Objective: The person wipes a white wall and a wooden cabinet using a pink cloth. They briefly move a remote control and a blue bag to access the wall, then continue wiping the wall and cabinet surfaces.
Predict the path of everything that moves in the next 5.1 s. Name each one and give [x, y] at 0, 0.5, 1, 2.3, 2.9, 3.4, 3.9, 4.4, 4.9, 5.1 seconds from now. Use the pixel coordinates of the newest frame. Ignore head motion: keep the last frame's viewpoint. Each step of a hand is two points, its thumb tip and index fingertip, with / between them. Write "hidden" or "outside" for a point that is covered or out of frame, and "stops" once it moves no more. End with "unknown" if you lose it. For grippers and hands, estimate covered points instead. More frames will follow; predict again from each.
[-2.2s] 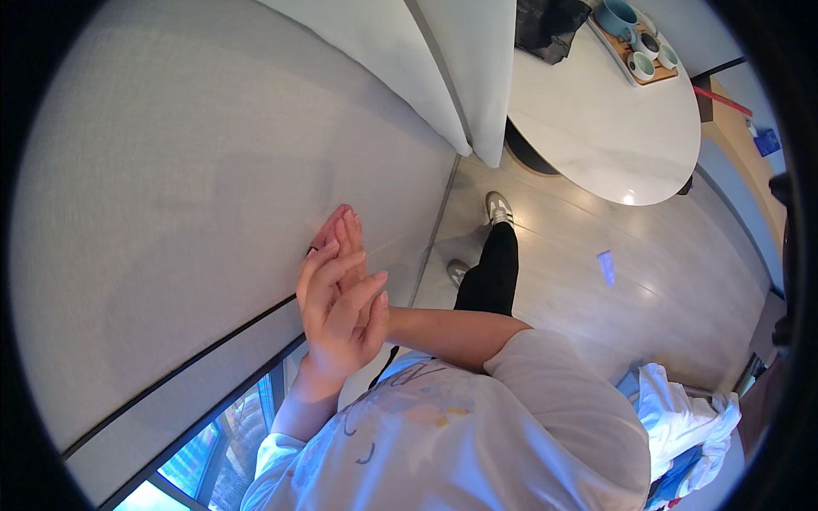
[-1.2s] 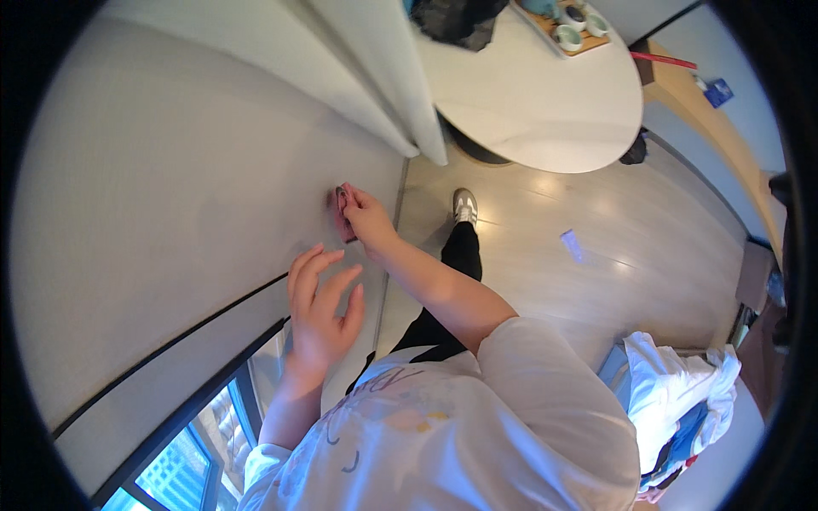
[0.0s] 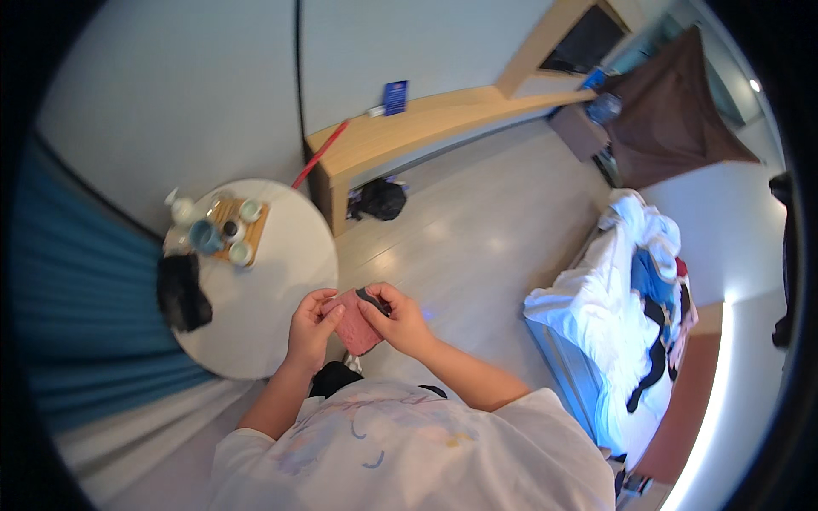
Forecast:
pink cleaning cloth: [355, 319] [419, 236] [497, 183] [611, 132] [631, 133] [615, 117] [610, 103] [578, 94] stops
left hand: [337, 306]/[335, 291] [407, 236]/[400, 233] [489, 175]/[476, 175] [610, 128]/[610, 123] [627, 130]/[625, 126] [611, 115]/[608, 110] [604, 104]/[600, 101] [586, 108]/[583, 108] [581, 104]/[577, 98] [579, 110]/[573, 99]
right hand: [361, 305]/[362, 295] [430, 214]/[432, 211] [518, 170]/[521, 167] [611, 134]/[611, 133] [635, 133]/[633, 133] [619, 116]/[617, 115] [611, 103]/[609, 103] [580, 97]/[577, 93] stops

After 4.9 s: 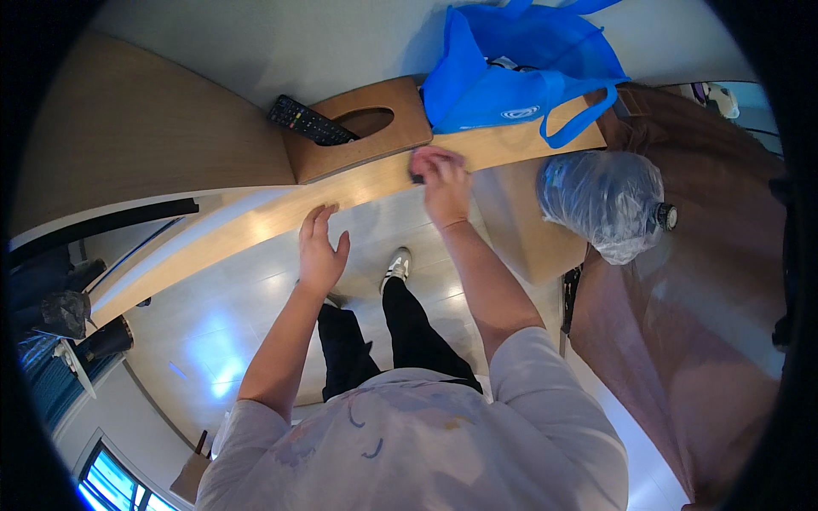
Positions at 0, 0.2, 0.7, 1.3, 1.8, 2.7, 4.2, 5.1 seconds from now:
pink cleaning cloth: [431, 162] [428, 160] [427, 174] [351, 213] [464, 167] [386, 141] [389, 139] [378, 103]
black remote control: [313, 123] [313, 123] [313, 123] [313, 123] [313, 123] [313, 123] [294, 121] [361, 189]
left hand: [343, 235]/[332, 208] [348, 240]/[331, 200] [342, 241]/[328, 199] [329, 239]/[337, 203] [332, 243]/[342, 204] [345, 244]/[345, 205] [321, 119]/[294, 151] [384, 194]/[370, 186]
right hand: [425, 179]/[420, 162] [422, 175]/[421, 155] [419, 188]/[415, 173] [348, 219]/[354, 212] [454, 176]/[467, 162] [381, 160]/[382, 132] [397, 155]/[384, 143] [389, 115]/[371, 96]

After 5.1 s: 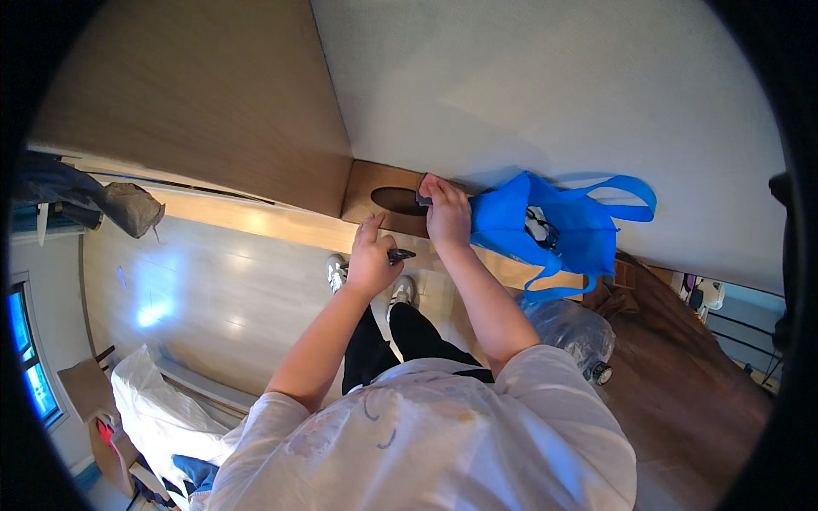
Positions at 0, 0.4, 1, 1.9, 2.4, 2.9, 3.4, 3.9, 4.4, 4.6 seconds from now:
pink cleaning cloth: [431, 190] [358, 187] [373, 220] [403, 214] [366, 187] [414, 232] [446, 212] [407, 223] [400, 273] [422, 217]
black remote control: [391, 257] [386, 270] [362, 280] [357, 262] [359, 258] [398, 276] [417, 255] [404, 269] [398, 238] [416, 241]
left hand: [396, 261]/[390, 250] [386, 267]/[386, 249] [369, 282]/[362, 279] [373, 261]/[371, 251] [375, 261]/[372, 247] [412, 269]/[401, 238] [422, 275]/[399, 229] [369, 255]/[405, 248] [342, 239]/[394, 226] [364, 233]/[415, 232]
right hand: [433, 204]/[430, 182] [363, 198]/[358, 188] [373, 231]/[369, 229] [406, 218]/[402, 215] [371, 197]/[365, 182] [414, 245]/[409, 222] [435, 218]/[439, 197] [414, 244]/[404, 221] [426, 291]/[410, 274] [434, 240]/[430, 214]

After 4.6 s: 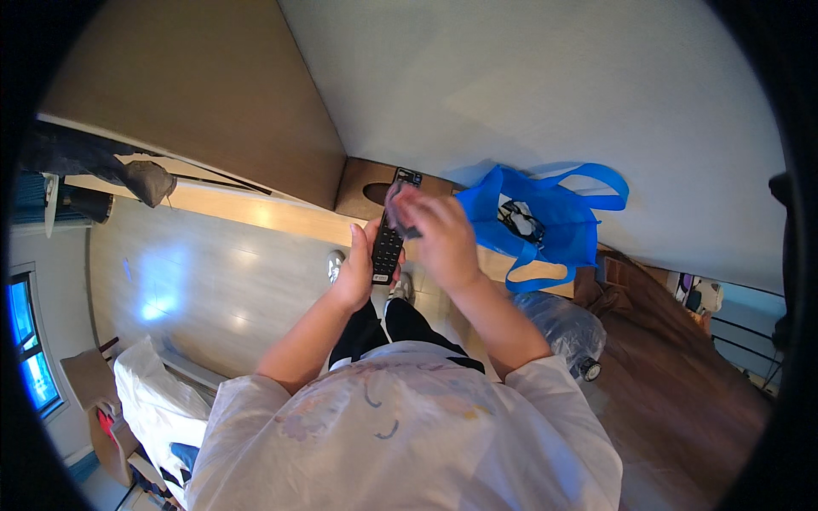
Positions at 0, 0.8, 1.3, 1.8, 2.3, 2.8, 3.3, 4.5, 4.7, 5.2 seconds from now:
pink cleaning cloth: [403, 207] [436, 195] [374, 251] [382, 238] [390, 292] [404, 279] [406, 275] [433, 256] [422, 250] [462, 252]
black remote control: [394, 227] [410, 246] [393, 231] [385, 221] [375, 218] [372, 191] [371, 191] [378, 198] stops
left hand: [350, 221]/[399, 222] [396, 243]/[417, 229] [365, 235]/[394, 235] [367, 222]/[398, 219] [362, 214]/[378, 212] [384, 183]/[371, 185] [361, 184]/[349, 185] [398, 268]/[402, 242] [411, 290]/[420, 263] [395, 290]/[411, 253]
right hand: [415, 229]/[409, 204] [441, 207]/[442, 187] [383, 260]/[370, 243] [394, 256]/[378, 234] [405, 298]/[388, 288] [418, 292]/[402, 274] [419, 290]/[408, 275] [430, 261]/[429, 247] [423, 263]/[424, 246] [449, 258]/[461, 247]

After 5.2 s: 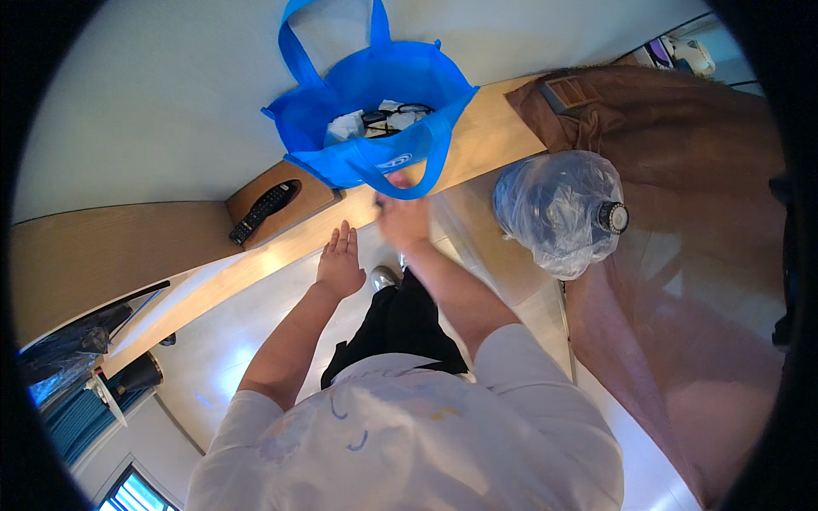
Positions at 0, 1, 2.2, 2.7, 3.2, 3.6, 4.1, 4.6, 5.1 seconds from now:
pink cleaning cloth: [392, 192] [459, 139] [457, 175] [465, 178] [481, 180] [405, 215] [391, 222] [407, 205] [329, 241]
left hand: [360, 272]/[349, 230] [437, 233]/[428, 187] [423, 227]/[424, 181] [388, 248]/[394, 193] [384, 250]/[395, 191] [386, 247]/[399, 189] [379, 247]/[379, 200] [346, 276]/[325, 237] [329, 283]/[319, 263]
right hand: [383, 207]/[389, 188] [447, 149]/[449, 131] [446, 190]/[450, 171] [458, 178]/[469, 173] [470, 177]/[481, 175] [400, 210]/[411, 204] [378, 223]/[388, 216] [401, 210]/[405, 196] [337, 257]/[322, 243]

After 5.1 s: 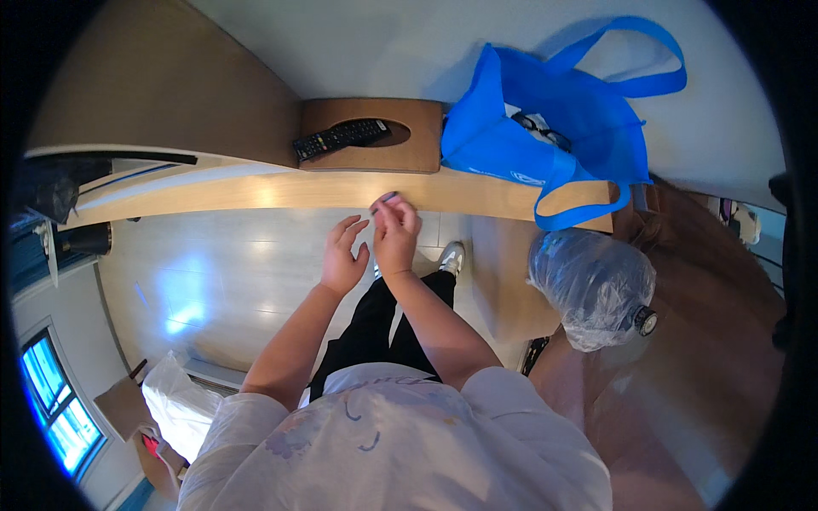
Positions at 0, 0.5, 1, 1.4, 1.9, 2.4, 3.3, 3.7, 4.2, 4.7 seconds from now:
pink cleaning cloth: [386, 204] [393, 226] [597, 205] [766, 195] hidden hidden hidden hidden hidden [774, 175]
left hand: [362, 246]/[365, 222] [377, 215]/[377, 200] [591, 231]/[589, 178] [739, 233]/[770, 188] unknown
right hand: [384, 224]/[379, 203] [409, 212]/[404, 191] [620, 207]/[659, 171] [767, 206]/[770, 164] unknown

